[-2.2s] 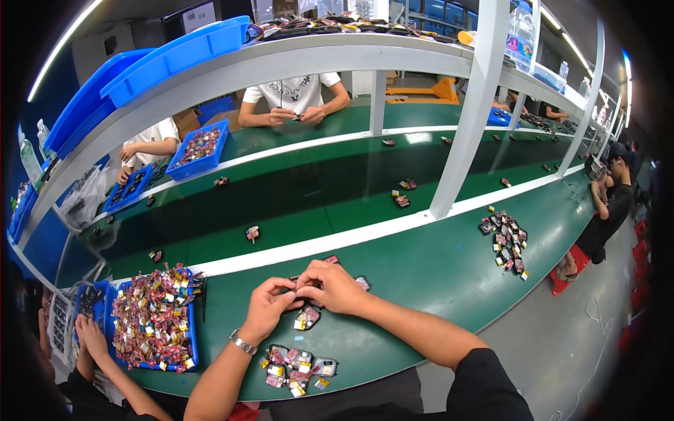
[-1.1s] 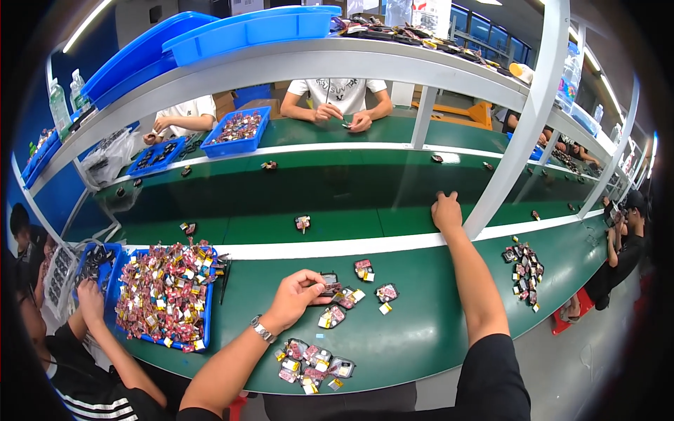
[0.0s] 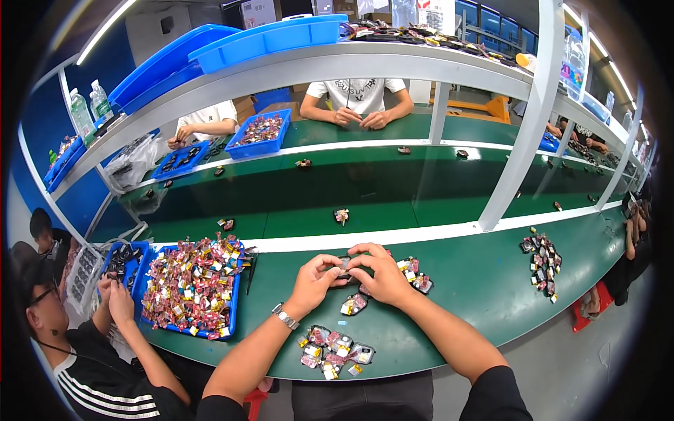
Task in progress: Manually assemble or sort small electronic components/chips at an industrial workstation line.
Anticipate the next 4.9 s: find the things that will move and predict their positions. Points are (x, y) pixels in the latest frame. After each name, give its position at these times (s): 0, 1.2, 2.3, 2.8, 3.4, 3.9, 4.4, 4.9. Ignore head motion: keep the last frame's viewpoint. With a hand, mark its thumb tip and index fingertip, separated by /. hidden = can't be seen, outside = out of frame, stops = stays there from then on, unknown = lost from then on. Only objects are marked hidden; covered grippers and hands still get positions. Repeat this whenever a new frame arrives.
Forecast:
black casing with red circuit board: (344, 269) (358, 264) (364, 262) (349, 263) (351, 268) (358, 268) (339, 269) (348, 264)

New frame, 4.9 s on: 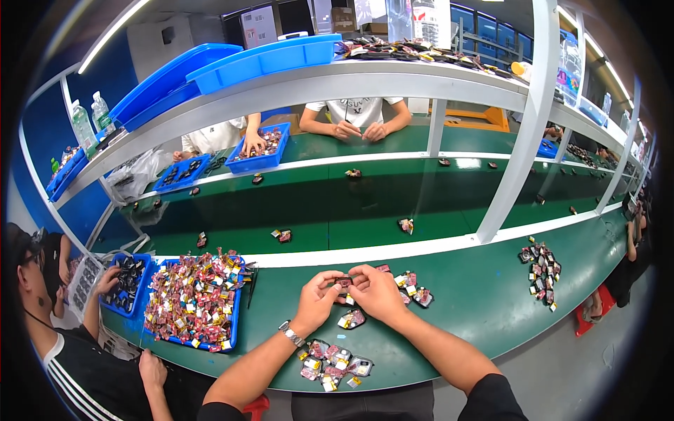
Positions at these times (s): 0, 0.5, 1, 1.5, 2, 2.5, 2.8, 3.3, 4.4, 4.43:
black casing with red circuit board: (344, 284) (359, 283) (361, 259) (446, 226) stops
black casing with red circuit board: (406, 225) (406, 225) (406, 225) (421, 224) (322, 305) (329, 293) (337, 290) stops
left hand: (339, 285)/(342, 275) (341, 289)/(343, 279) (333, 280)/(330, 264) (340, 283)/(343, 271) (336, 279)/(345, 275) stops
right hand: (351, 287)/(353, 275) (346, 291)/(350, 278) (359, 253)/(365, 244) (421, 223)/(437, 219) (356, 298)/(348, 268) (351, 295)/(348, 284) (350, 291)/(350, 286) (348, 296)/(347, 292) (344, 294)/(341, 287) (344, 294)/(341, 287)

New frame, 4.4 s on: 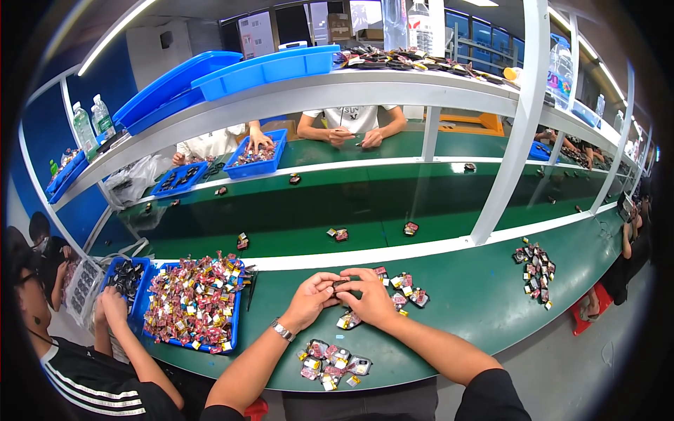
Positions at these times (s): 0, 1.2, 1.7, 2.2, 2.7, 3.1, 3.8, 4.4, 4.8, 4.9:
black casing with red circuit board: (339, 287) (349, 283) (351, 285) (349, 289) (337, 239) (400, 236) stops
black casing with red circuit board: (340, 235) (340, 235) (340, 235) (340, 235) (340, 235) (366, 233) (328, 305) (331, 296) (328, 297) (334, 295)
left hand: (333, 288)/(338, 279) (331, 288)/(334, 279) (333, 287)/(337, 277) (335, 287)/(337, 281) (325, 278)/(328, 270) (332, 280)/(336, 274) (333, 284)/(342, 278) stops
right hand: (342, 296)/(339, 289) (340, 296)/(335, 288) (344, 285)/(347, 278) (342, 287)/(342, 278) (335, 233)/(339, 230) (383, 235)/(401, 225) (353, 300)/(339, 275) (348, 297)/(348, 291) stops

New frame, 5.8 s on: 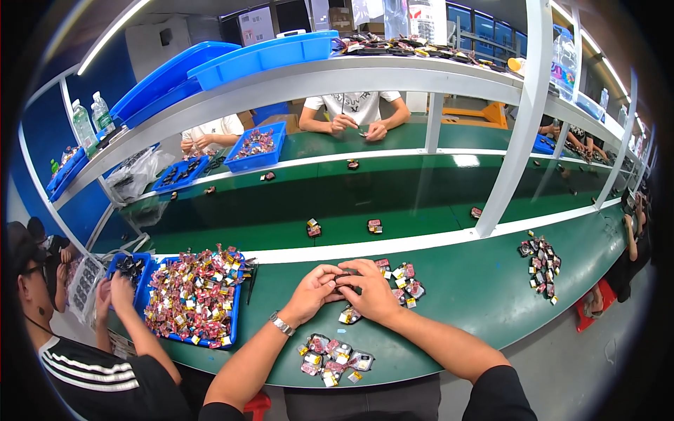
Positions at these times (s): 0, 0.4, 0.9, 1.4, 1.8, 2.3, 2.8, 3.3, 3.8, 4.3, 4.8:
black casing with red circuit board: (341, 282) (335, 279) (338, 280) (342, 278) (341, 277) (344, 281) (330, 236) stops
black casing with red circuit board: (314, 228) (314, 228) (314, 228) (314, 228) (314, 228) (314, 228) (341, 225) (354, 223) (326, 303) (331, 290) (328, 289)
left hand: (334, 281)/(340, 273) (332, 279)/(336, 269) (335, 280)/(337, 271) (332, 279)/(333, 269) (333, 278)/(335, 268) (336, 278)/(337, 270) (312, 262)/(311, 253) (321, 263)/(323, 258) (336, 275)/(346, 269) (337, 281)/(340, 265) (337, 285)/(342, 267)
right hand: (344, 290)/(341, 282) (345, 286)/(341, 279) (344, 286)/(338, 280) (345, 285)/(343, 278) (345, 283)/(343, 273) (345, 279)/(344, 268) (332, 233)/(337, 226) (358, 230)/(372, 213) (355, 290)/(339, 265) (348, 288)/(347, 280) (347, 289)/(344, 284)

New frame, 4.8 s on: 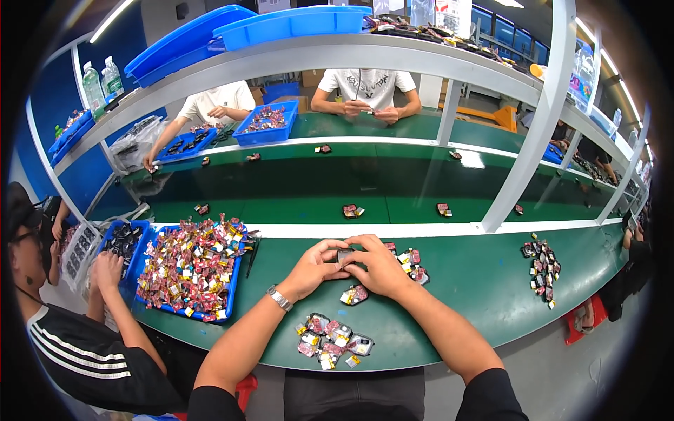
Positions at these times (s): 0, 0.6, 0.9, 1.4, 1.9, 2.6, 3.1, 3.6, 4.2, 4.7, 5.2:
black casing with red circuit board: (344, 258) (347, 257) (351, 256) (345, 256) (352, 250) (352, 252) (349, 253) (357, 251) (352, 257) (351, 251) (349, 251)
right hand: (350, 270)/(348, 264) (348, 266)/(346, 261) (346, 264)/(345, 257) (344, 262)/(341, 255) (345, 261)/(341, 252) (347, 259)/(348, 250) (348, 264)/(348, 258) (346, 262)/(344, 255) (344, 264)/(340, 256) (347, 261)/(346, 253) (348, 258)/(348, 251)

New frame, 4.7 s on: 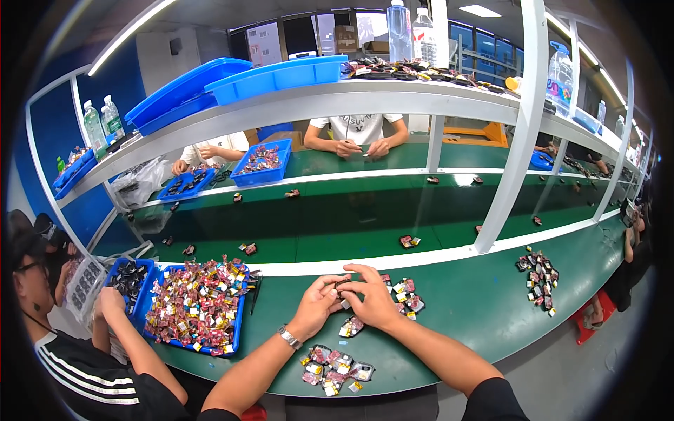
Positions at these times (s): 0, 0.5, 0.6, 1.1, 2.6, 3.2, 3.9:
black casing with red circuit board: (340, 289) (338, 290) (339, 290) (341, 292) (380, 244) stops
black casing with red circuit board: (385, 280) (385, 280) (385, 280) (385, 280) (356, 292) (347, 292) (347, 294)
right hand: (345, 295)/(342, 288) (345, 292)/(344, 286) (345, 292)/(344, 286) (342, 291)/(342, 286) (357, 292)/(359, 279) (353, 295)/(352, 290) (350, 294)/(348, 292)

